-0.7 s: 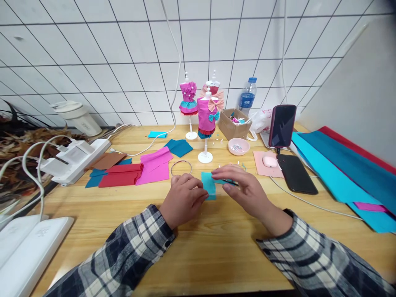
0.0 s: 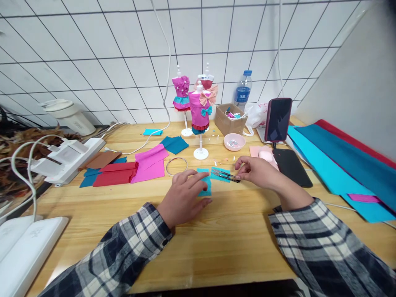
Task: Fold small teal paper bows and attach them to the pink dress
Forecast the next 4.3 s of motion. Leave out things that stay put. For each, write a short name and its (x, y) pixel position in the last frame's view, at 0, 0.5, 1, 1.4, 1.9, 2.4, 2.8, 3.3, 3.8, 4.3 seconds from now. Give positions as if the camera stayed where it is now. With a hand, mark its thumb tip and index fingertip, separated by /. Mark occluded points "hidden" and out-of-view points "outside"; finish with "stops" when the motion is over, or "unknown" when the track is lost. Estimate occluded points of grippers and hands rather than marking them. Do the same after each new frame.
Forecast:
left hand: (210, 199)/(206, 192) (239, 204)/(235, 195) (235, 201)/(231, 194) (235, 202)/(232, 195) (236, 203)/(232, 194) (236, 203)/(231, 194) (236, 203)/(231, 196) (235, 203)/(231, 196) (231, 191)/(230, 191) (199, 191)/(202, 187)
right hand: (237, 177)/(236, 172) (242, 181)/(244, 176) (241, 179)/(241, 175) (242, 178)/(241, 176) (240, 178)/(242, 175) (242, 178)/(243, 175) (240, 177)/(239, 175) (239, 176)/(240, 175) (236, 171)/(232, 172) (204, 199)/(203, 198)

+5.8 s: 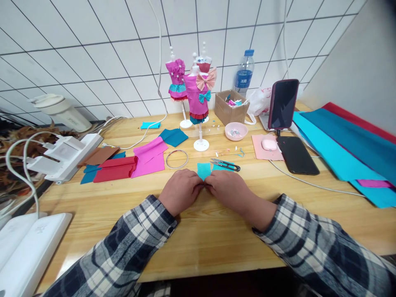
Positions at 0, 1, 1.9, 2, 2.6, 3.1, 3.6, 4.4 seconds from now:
small teal paper piece: (204, 172) (203, 174) (204, 175) (203, 176) (203, 179) (204, 183) (205, 183) hidden

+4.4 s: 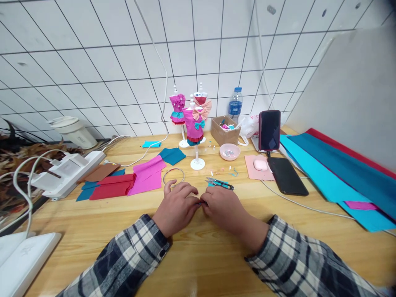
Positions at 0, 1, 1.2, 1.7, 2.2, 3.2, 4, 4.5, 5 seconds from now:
small teal paper piece: hidden (200, 197) (202, 199) (201, 191) (205, 194) (202, 195) (206, 217) (200, 191) (204, 216)
black and teal thread snips: (220, 184) (220, 183) (216, 184) (210, 184) stops
left hand: (198, 204)/(201, 205) (192, 200)/(195, 202) (194, 201)/(196, 203) (198, 196)/(199, 199) (201, 201)/(203, 202) (195, 197)/(198, 199) (198, 213)/(201, 216) (195, 194)/(195, 199) (198, 210)/(203, 214)
right hand: (204, 202)/(205, 204) (238, 186)/(232, 187) (240, 185)/(232, 186) (198, 201)/(205, 194) (199, 204)/(210, 193) (201, 203)/(203, 201) (208, 208)/(208, 211) (204, 201)/(202, 202) (207, 206)/(203, 211)

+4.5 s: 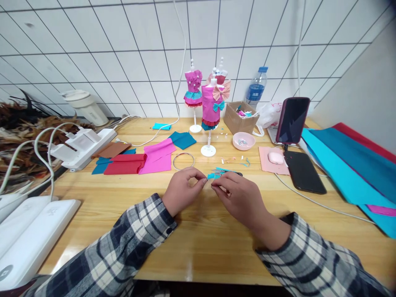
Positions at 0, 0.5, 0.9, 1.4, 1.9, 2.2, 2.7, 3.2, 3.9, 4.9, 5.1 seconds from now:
small teal paper piece: (211, 177) (214, 201) (215, 198) (213, 179) (216, 183) (216, 183) (217, 179) (218, 183) (213, 184) (212, 188) (213, 187)
left hand: (206, 180)/(205, 183) (209, 194)/(213, 199) (207, 193)/(208, 199) (210, 182)/(209, 186) (211, 184)/(213, 189) (212, 182)/(210, 193) (213, 186)/(214, 186) (212, 191)/(213, 195) (208, 185)/(206, 194) (207, 190)/(207, 194) (207, 189)/(208, 191)
right hand: (216, 187)/(213, 188) (216, 192)/(212, 196) (219, 191)/(219, 197) (218, 189)/(215, 192) (212, 185)/(213, 185) (213, 187)/(210, 173) (216, 184)/(217, 182) (216, 189)/(212, 183) (218, 193)/(215, 176) (215, 190)/(213, 187) (217, 186)/(214, 185)

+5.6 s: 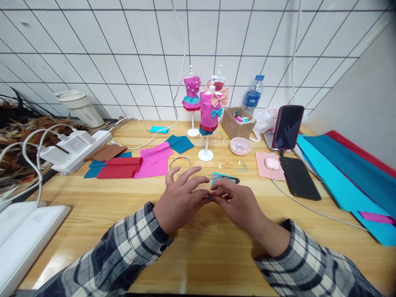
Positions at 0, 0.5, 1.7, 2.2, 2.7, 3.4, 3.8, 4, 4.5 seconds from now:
small teal paper piece: (209, 196) (205, 189) (208, 189) (206, 190) (207, 188) (205, 183) (207, 185) (205, 181) (208, 188)
black and teal thread snips: (225, 178) (221, 177) (221, 180) (218, 180) (217, 180) (210, 186) (211, 186) stops
left hand: (209, 198)/(212, 195) (202, 191)/(203, 192) (207, 193)/(207, 195) (207, 191)/(206, 194) (208, 190)/(207, 192) (208, 186)/(207, 187) (206, 188)/(208, 188) (205, 186)/(206, 185) (208, 191)/(209, 192)
right hand: (213, 196)/(211, 191) (225, 182)/(224, 182) (226, 179)/(216, 188) (224, 178)/(217, 190) (222, 179)/(217, 188) (214, 190)/(215, 198) stops

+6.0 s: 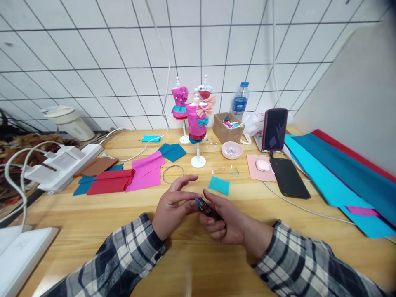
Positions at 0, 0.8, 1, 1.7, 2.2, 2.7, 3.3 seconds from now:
small teal paper piece: (198, 202) (202, 201) (201, 203) (197, 190) (202, 195) (202, 193) (197, 192)
black and teal thread snips: (207, 209) (213, 191) (213, 192) (202, 195) (204, 199) (204, 198) (211, 188)
left hand: (197, 201)/(202, 197) (200, 201)/(201, 202) (201, 203)/(202, 201) (196, 193)/(195, 195) (201, 198)/(201, 199) (201, 197)/(201, 199) (199, 196)/(190, 186)
right hand: (202, 192)/(198, 212) (205, 200)/(207, 199) (204, 200)/(207, 200) (206, 196)/(206, 209) (204, 198)/(206, 210) (204, 195)/(209, 210) (208, 191)/(213, 201)

